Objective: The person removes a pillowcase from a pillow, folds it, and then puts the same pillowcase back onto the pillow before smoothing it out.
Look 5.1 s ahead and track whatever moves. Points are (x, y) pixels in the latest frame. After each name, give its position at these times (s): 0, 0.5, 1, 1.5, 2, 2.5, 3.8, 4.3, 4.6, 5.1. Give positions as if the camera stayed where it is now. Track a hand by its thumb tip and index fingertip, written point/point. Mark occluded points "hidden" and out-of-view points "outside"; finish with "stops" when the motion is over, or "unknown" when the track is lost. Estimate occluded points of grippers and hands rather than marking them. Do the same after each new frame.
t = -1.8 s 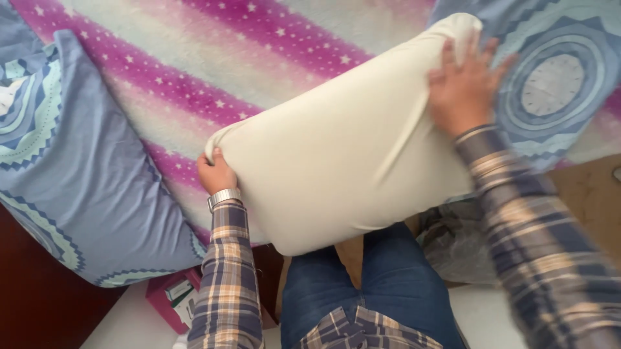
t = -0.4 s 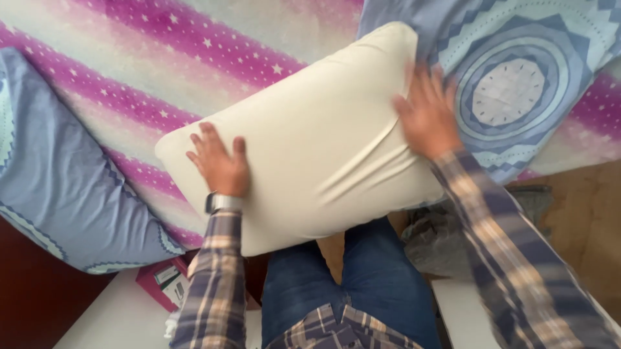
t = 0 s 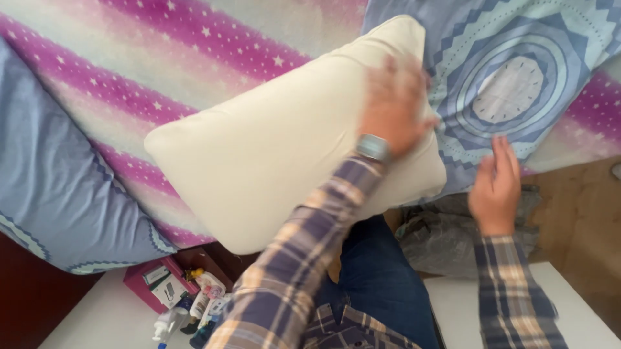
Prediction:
cream-colored pillow: (303, 141) (304, 141) (296, 138) (300, 135) (325, 131) (322, 135) (332, 137) (329, 130) (326, 136) (335, 128)
left hand: (431, 124)/(412, 73) (289, 202)/(289, 193) (313, 89)/(280, 58) (421, 140)/(418, 111) (392, 82)/(361, 38) (399, 168)/(403, 148) (367, 49)/(361, 28) (358, 35)/(355, 23) (351, 31)/(342, 32) (439, 139)/(439, 99)
right hand: (482, 154)/(489, 136) (241, 140)/(240, 101) (451, 83)/(461, 67) (335, 70)/(339, 49) (445, 114)/(448, 97) (336, 83)/(344, 43) (410, 144)/(431, 115) (397, 78)/(418, 41) (401, 96)/(422, 68) (479, 182)/(483, 169)

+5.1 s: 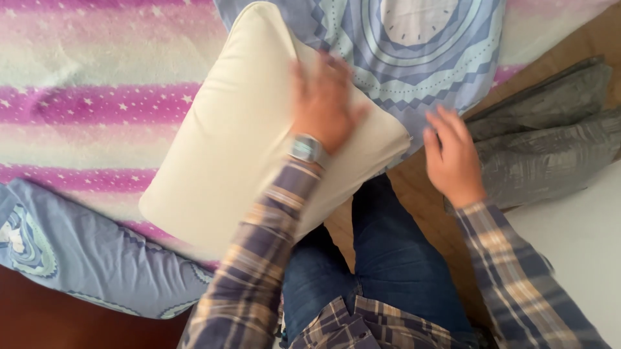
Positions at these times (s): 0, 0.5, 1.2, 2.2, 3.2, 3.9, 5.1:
cream-colored pillow: (267, 141) (271, 140) (278, 151) (283, 144) (283, 144) (278, 144) (279, 163)
left hand: (362, 107)/(341, 66) (316, 191)/(312, 178) (400, 209)/(399, 194) (385, 237)/(389, 228) (396, 238)/(399, 227) (399, 172)/(403, 136) (218, 251)/(219, 240)
right hand: (421, 133)/(423, 115) (347, 149)/(359, 114) (358, 161)/(366, 134) (408, 161)/(395, 173) (409, 172)/(402, 172) (443, 169)/(443, 158) (230, 288)/(218, 272)

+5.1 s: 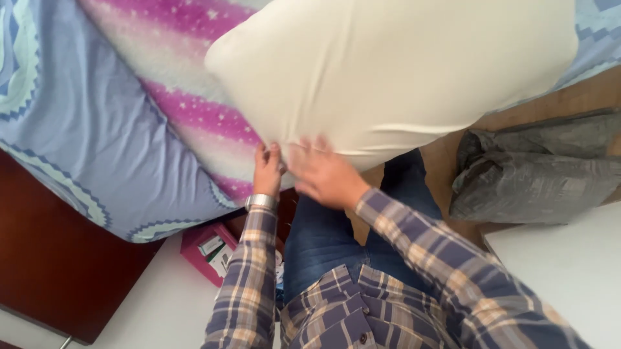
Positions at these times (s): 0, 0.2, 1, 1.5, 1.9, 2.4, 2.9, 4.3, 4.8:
cream-colored pillow: (388, 63) (381, 70) (365, 71) (365, 62) (360, 71) (348, 56) (387, 41) (419, 61) (400, 89)
left hand: (272, 148)/(264, 144) (272, 157)/(274, 153) (263, 144)/(266, 139) (251, 146)/(254, 139) (279, 176)/(279, 173) (274, 171)/(262, 165) (451, 61)/(451, 21) (290, 187)/(251, 166) (244, 196)/(214, 171)
right hand: (303, 179)/(297, 153) (359, 141)/(363, 130) (297, 158)/(295, 129) (318, 182)/(328, 175) (330, 187)/(328, 184) (484, 129)/(476, 132) (495, 113)/(481, 116) outside outside

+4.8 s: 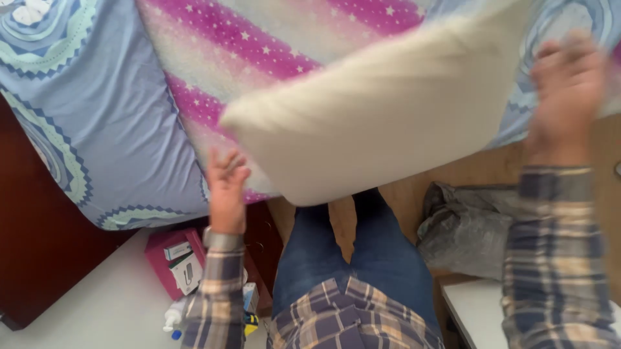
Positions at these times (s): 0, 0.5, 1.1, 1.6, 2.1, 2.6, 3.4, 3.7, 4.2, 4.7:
cream-colored pillow: (378, 111) (360, 96) (337, 88) (338, 83) (351, 84) (369, 90) (378, 61) (383, 57) stops
left hand: (240, 171)/(218, 149) (275, 171)/(255, 153) (214, 93)/(223, 94) (218, 87)/(226, 92) (219, 91)/(227, 92) (225, 102)/(229, 105) (448, 8)/outside (462, 54)/(467, 23) (372, 26)/(345, 7) (478, 78)/(481, 41)
right hand: (527, 72)/(547, 49) (394, 129)/(408, 109) (206, 116)/(205, 92) (328, 30)/(339, 18) (273, 64)/(279, 50) (277, 84)/(279, 57) (478, 29)/(478, 11) (394, 7)/outside (484, 3)/outside (416, 10)/outside

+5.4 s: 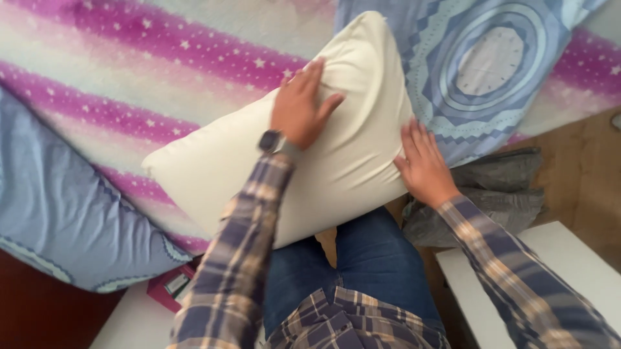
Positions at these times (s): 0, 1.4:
cream-colored pillow: (296, 150) (328, 147)
left hand: (336, 94)/(313, 57) (339, 57)/(328, 57)
right hand: (397, 157)/(409, 123) (323, 117)/(339, 76)

